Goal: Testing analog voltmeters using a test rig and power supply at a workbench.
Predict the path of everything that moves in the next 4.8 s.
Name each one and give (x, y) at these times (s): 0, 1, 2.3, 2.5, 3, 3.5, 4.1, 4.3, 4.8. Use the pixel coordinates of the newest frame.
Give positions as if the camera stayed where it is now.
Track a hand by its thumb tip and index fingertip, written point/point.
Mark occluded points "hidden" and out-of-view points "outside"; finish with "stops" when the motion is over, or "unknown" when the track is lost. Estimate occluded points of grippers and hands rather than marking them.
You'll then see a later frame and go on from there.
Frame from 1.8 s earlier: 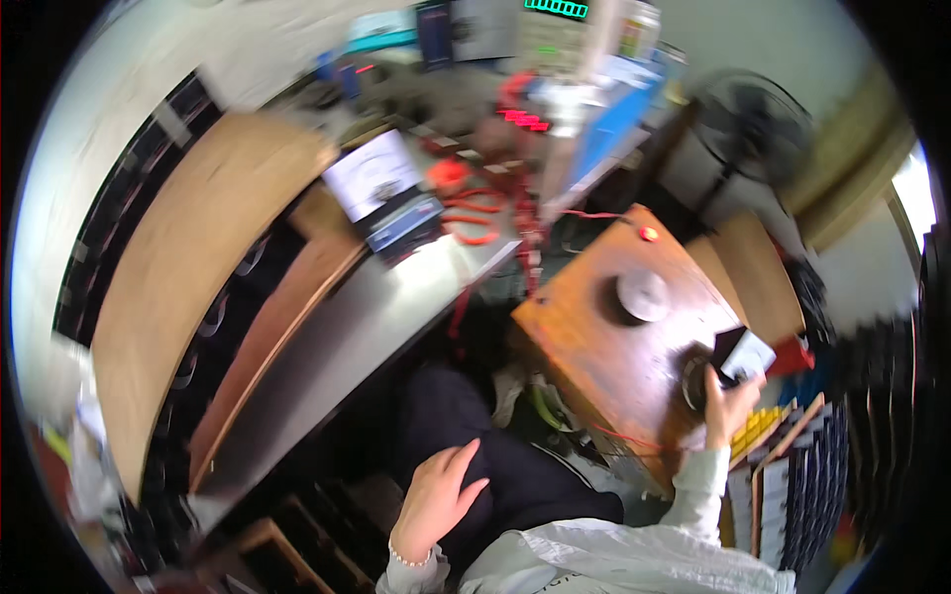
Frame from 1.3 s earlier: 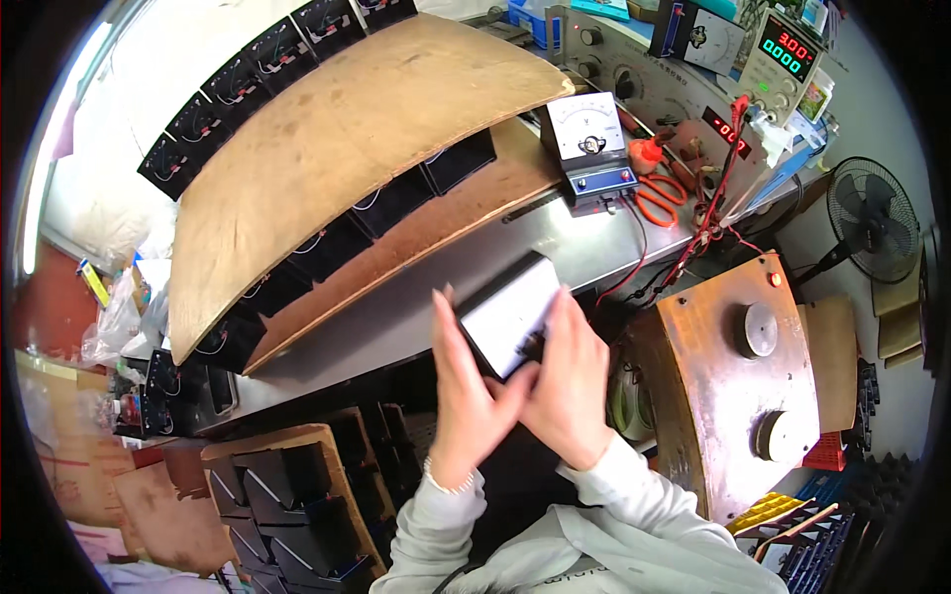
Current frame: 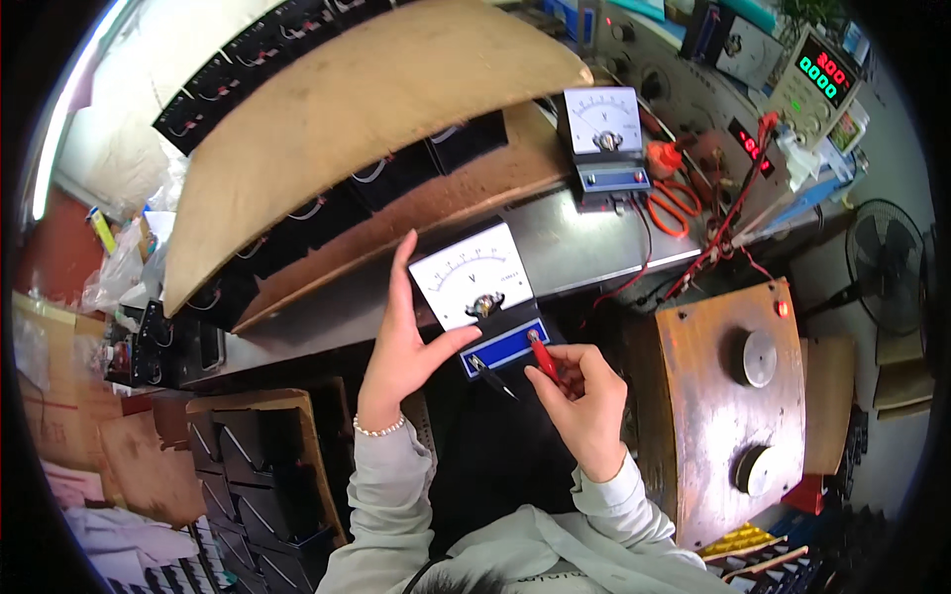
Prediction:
black analog voltmeter with white dial: (480, 297) (782, 338) (480, 304) (480, 300) (496, 300) (139, 526) (234, 559) hidden hidden
red alligator clip test lead: (544, 358) hidden (544, 366) (543, 361) (600, 369) (547, 391) (577, 377) (538, 392) hidden
left hand: (478, 332)/(414, 233) (558, 408)/(559, 358) (476, 335)/(409, 229) (478, 332)/(410, 226) (490, 336)/(429, 261) (168, 553)/(120, 543) (250, 581)/(227, 566) (231, 561)/(201, 532) (227, 111)/(172, 131)
right hand: (529, 371)/(551, 356) (751, 352)/(802, 359) (534, 377)/(557, 357) (533, 372)/(553, 357) (573, 382)/(590, 359) (528, 394)/(535, 389) (554, 384)/(560, 378) (521, 397)/(527, 386) (496, 363)/(504, 358)

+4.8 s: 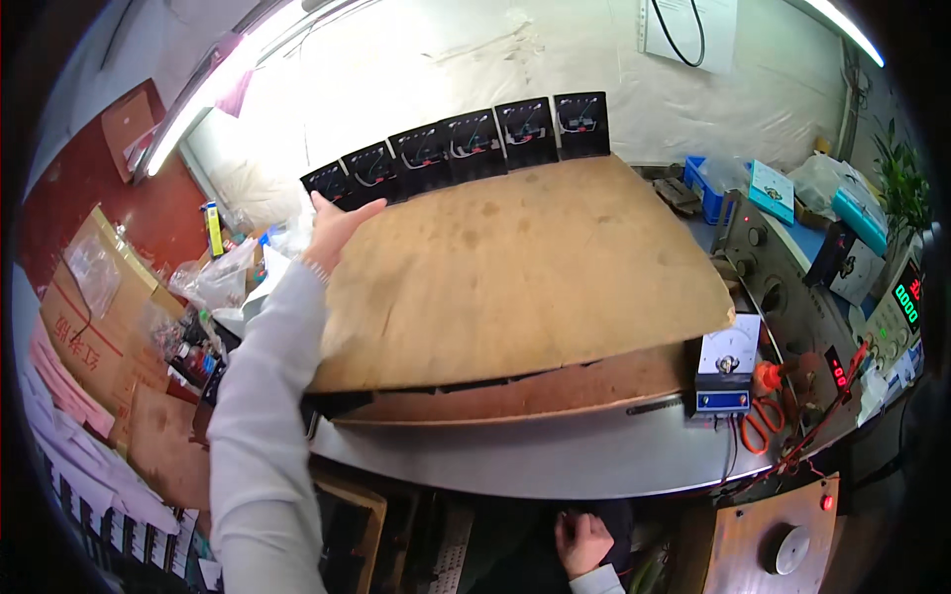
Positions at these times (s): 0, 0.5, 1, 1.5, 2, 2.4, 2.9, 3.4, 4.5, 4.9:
black analog voltmeter with white dial: (325, 186) (325, 186) (319, 226) (387, 255) (401, 323) (594, 482) (597, 480) (599, 475) hidden hidden
black analog voltmeter with white dial: (371, 172) (371, 172) (388, 225) (480, 262) stops
red alligator clip test lead: hidden hidden hidden hidden (600, 550) (638, 571) (601, 553) (632, 522) hidden hidden
black alligator clip test lead: hidden hidden hidden hidden (592, 549) (625, 562) (579, 539) (581, 539) hidden hidden
left hand: (380, 205)/(317, 192) (396, 180)/(326, 166) (414, 240)/(335, 194) (353, 255)/(362, 217) (397, 352)/(337, 278) (581, 501)/(560, 423) (577, 494)/(557, 408) (585, 500)/(558, 406) outside/(659, 586) outside/(646, 588)
right hand: (561, 518)/(570, 516) (559, 519)/(578, 501) (558, 515)/(571, 516) (560, 516)/(570, 513) (586, 548)/(596, 543) (613, 564)/(630, 560) (582, 554)/(610, 542) (629, 527)/(644, 525) unknown

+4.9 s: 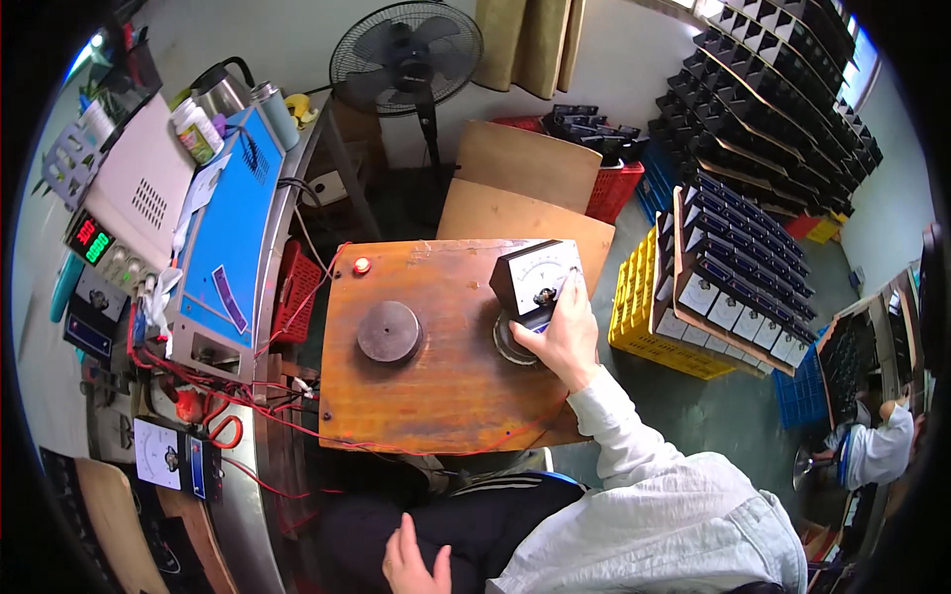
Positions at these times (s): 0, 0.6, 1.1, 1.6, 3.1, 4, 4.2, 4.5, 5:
black analog voltmeter with white dial: (536, 284) (539, 283) (532, 282) (327, 525) outside (278, 580) outside hidden hidden
red alligator clip test lead: hidden hidden hidden hidden (331, 565) (405, 583) (421, 584) (398, 537) (397, 547)
black alligator clip test lead: hidden hidden hidden hidden outside (406, 592) hidden hidden hidden
right hand: (518, 326)/(574, 274) (520, 328)/(575, 274) (525, 319)/(563, 269) (384, 543)/(314, 481) (338, 575)/(329, 560) outside/(398, 590) outside/(410, 591) (401, 549)/(393, 546) (399, 556)/(391, 552)

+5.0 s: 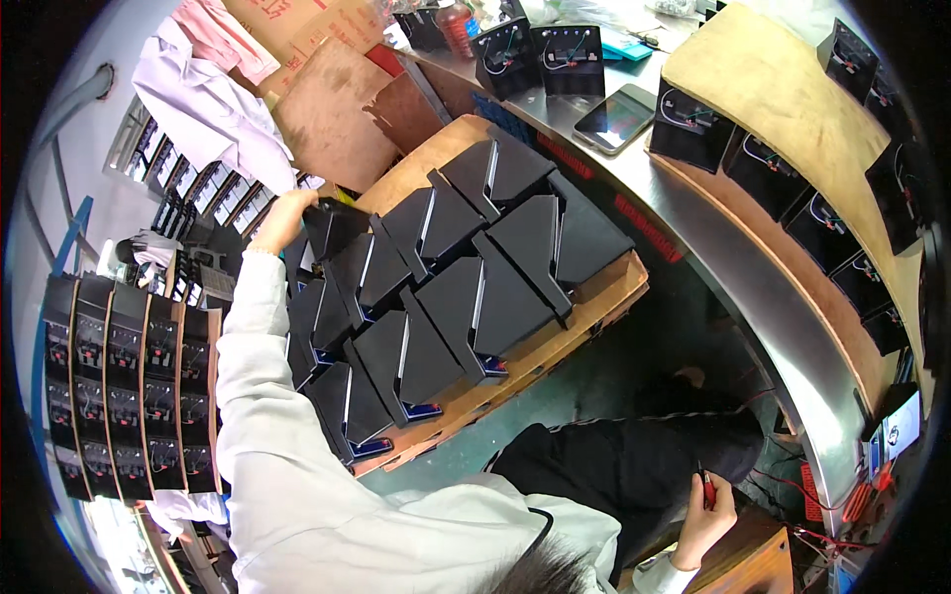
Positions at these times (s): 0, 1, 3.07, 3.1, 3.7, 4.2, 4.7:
black analog voltmeter with white dial: (901, 193) (908, 200) (800, 401) (801, 399) (799, 399) outside outside
red alligator clip test lead: (709, 490) (688, 526) (783, 482) (785, 481) hidden hidden hidden
right hand: (703, 478)/(711, 477) (680, 519)/(691, 523) (781, 473)/(785, 490) (782, 475)/(785, 492) (769, 453)/(825, 468) outside outside

